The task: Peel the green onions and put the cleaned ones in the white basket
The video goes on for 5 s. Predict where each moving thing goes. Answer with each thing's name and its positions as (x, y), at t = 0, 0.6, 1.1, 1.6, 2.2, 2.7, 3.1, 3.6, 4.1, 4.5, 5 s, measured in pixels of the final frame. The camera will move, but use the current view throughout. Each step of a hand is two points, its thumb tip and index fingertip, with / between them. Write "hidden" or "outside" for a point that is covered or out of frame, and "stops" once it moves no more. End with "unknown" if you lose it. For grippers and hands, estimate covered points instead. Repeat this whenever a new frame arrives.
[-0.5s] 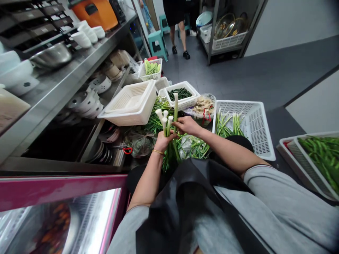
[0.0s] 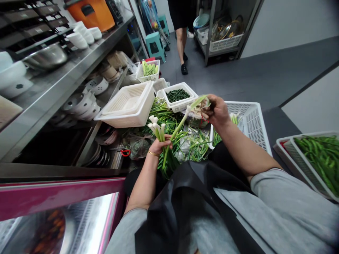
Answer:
bunch of green onions: (164, 143) (148, 143) (144, 138) (148, 141) (164, 136) (159, 147) (163, 143) (164, 141) (166, 143) (168, 139) (164, 144)
long green onion leaf: hidden hidden hidden hidden (188, 140) (230, 113) hidden hidden hidden hidden hidden
left hand: (171, 142)/(175, 137) (149, 139)/(149, 140) (147, 131)/(147, 135) (152, 133)/(153, 134) (172, 135)/(173, 133) (163, 146)/(165, 146) (168, 144)/(171, 144) (172, 138)/(172, 136) (170, 144)/(173, 143) (175, 135)/(174, 133) (166, 144)/(172, 140)
right hand: (203, 96)/(204, 105) (193, 128)/(196, 132) unknown

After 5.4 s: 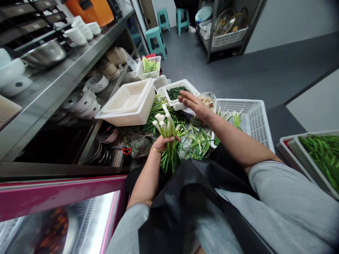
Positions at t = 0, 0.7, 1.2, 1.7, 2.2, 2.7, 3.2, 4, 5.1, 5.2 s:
bunch of green onions: (169, 138) (175, 84) (249, 113) (241, 126) stops
bunch of green onions: hidden hidden hidden hidden (169, 128) (158, 122) (167, 131) (174, 133) (175, 128) (175, 129)
left hand: (175, 139)/(177, 139) (191, 86)/(186, 75) (173, 131)/(172, 132) (176, 131)/(176, 131) (170, 128)/(170, 127) (146, 106)/(152, 104) (166, 130)/(164, 133) (163, 132)/(162, 137) (179, 132)/(177, 135) (177, 133)/(179, 134)
right hand: (179, 105)/(175, 100) (176, 110)/(175, 103) (241, 110)/(248, 111) (214, 116)/(214, 115) (195, 122)/(199, 125) (166, 136)/(166, 135) (170, 139)/(174, 137) (183, 143)/(188, 143) (176, 125)/(183, 128) (180, 128)/(187, 132)

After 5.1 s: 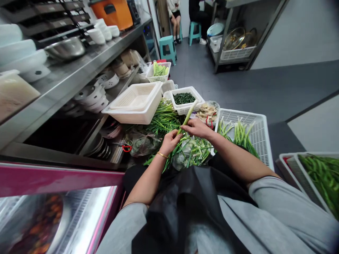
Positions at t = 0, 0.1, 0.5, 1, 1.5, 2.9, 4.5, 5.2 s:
bunch of green onions: (180, 131) (180, 131) (178, 132) (177, 132) (165, 130) (144, 130) (165, 134) (175, 142)
left hand: (183, 134)/(181, 138) (182, 135)/(183, 136) (183, 134)/(182, 135) (182, 133)/(180, 138) (168, 131)/(172, 129) (149, 124)/(151, 127) (171, 137)/(171, 139) (180, 140)/(183, 145)
right hand: (182, 127)/(188, 131) (185, 130)/(191, 135) (181, 128)/(185, 133) (179, 129)/(182, 134) (200, 143)/(210, 144) unknown

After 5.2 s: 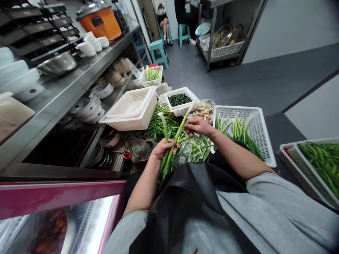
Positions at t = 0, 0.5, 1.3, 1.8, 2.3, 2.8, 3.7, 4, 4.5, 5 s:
bunch of green onions: (171, 146) (172, 140) (168, 134) (128, 137) (141, 135) (167, 136) (165, 143) (168, 143) (171, 144) (158, 140)
left hand: (175, 143)/(179, 148) (179, 137)/(180, 139) (172, 129)/(176, 131) (132, 130)/(134, 131) (145, 133)/(147, 134) (173, 139)/(174, 136) (171, 140)/(173, 142) (175, 139)/(177, 142) (180, 141)/(182, 144) (164, 137)/(166, 140)
right hand: (184, 126)/(185, 130) (177, 132)/(182, 135) (173, 124)/(173, 123) (188, 131)/(188, 131) (171, 140)/(174, 141) (169, 135)/(172, 136) (172, 126)/(172, 125) (178, 128)/(182, 129) (182, 136)/(183, 138) unknown

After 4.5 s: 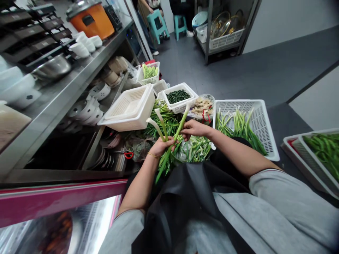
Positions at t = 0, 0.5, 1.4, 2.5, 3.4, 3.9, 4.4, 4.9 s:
bunch of green onions: (167, 143) (154, 140) (170, 138) (161, 138) (140, 134) (166, 133) (161, 142) (165, 144)
left hand: (176, 140)/(179, 142) (159, 136)/(163, 139) (178, 135)/(180, 135) (163, 133)/(167, 133) (144, 133)/(146, 134) (173, 135)/(174, 133) (168, 141)/(167, 143) (173, 141)/(172, 142)

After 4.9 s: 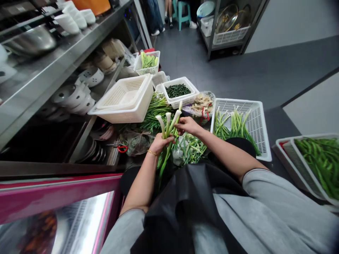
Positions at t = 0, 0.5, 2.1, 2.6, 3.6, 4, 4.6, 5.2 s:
bunch of green onions: (166, 140) (139, 136) (149, 132) (163, 136) (158, 134) (155, 134) (154, 132) (151, 133)
left hand: (174, 137)/(173, 138) (142, 130)/(144, 131) (155, 127)/(156, 129) (171, 140)/(170, 138) (165, 132)/(166, 133) (162, 133)/(162, 132) (162, 133)/(159, 133) (156, 132)/(155, 132)
right hand: (172, 126)/(178, 127) (191, 124)/(192, 125) (173, 131)/(174, 132) (177, 139)/(172, 140) (165, 124)/(169, 127) (203, 113)/(206, 120) (162, 113)/(166, 115) (177, 123)/(178, 125)

